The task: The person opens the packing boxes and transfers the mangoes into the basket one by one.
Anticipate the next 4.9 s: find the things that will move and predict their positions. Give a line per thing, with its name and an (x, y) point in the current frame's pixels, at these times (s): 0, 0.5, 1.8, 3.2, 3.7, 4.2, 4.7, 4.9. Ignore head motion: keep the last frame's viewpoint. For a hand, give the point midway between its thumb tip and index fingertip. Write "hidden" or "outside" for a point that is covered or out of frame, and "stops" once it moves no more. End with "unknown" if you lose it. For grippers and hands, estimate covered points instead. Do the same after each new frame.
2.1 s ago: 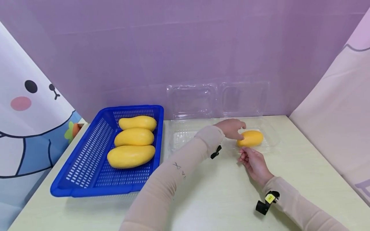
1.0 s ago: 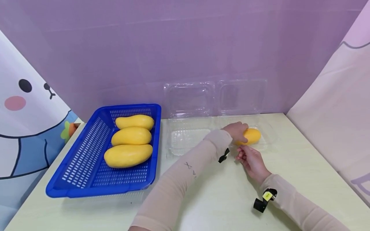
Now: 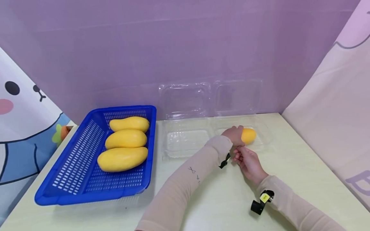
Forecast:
small orange-yellow mango: (246, 136) (245, 135) (244, 132) (233, 127) (225, 128) (211, 127) (196, 128) (189, 127)
left hand: (243, 136) (242, 136) (240, 133) (229, 127) (220, 128) (208, 127) (192, 128) (186, 127)

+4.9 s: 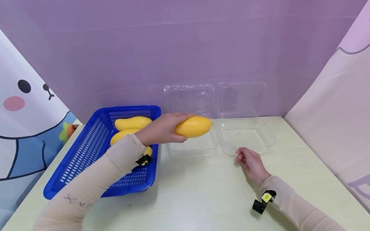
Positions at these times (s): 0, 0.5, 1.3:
small orange-yellow mango: (193, 126) (177, 127) (151, 133)
left hand: (190, 127) (174, 128) (150, 133)

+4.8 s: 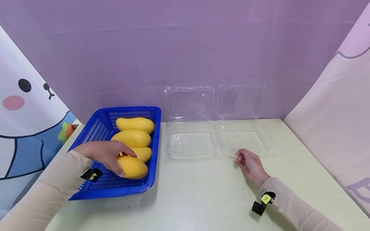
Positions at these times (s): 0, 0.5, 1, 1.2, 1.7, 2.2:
small orange-yellow mango: (131, 167) (130, 171) (128, 175) (127, 177) stops
left hand: (129, 168) (130, 169) (123, 176) (121, 177) (124, 177) (128, 178)

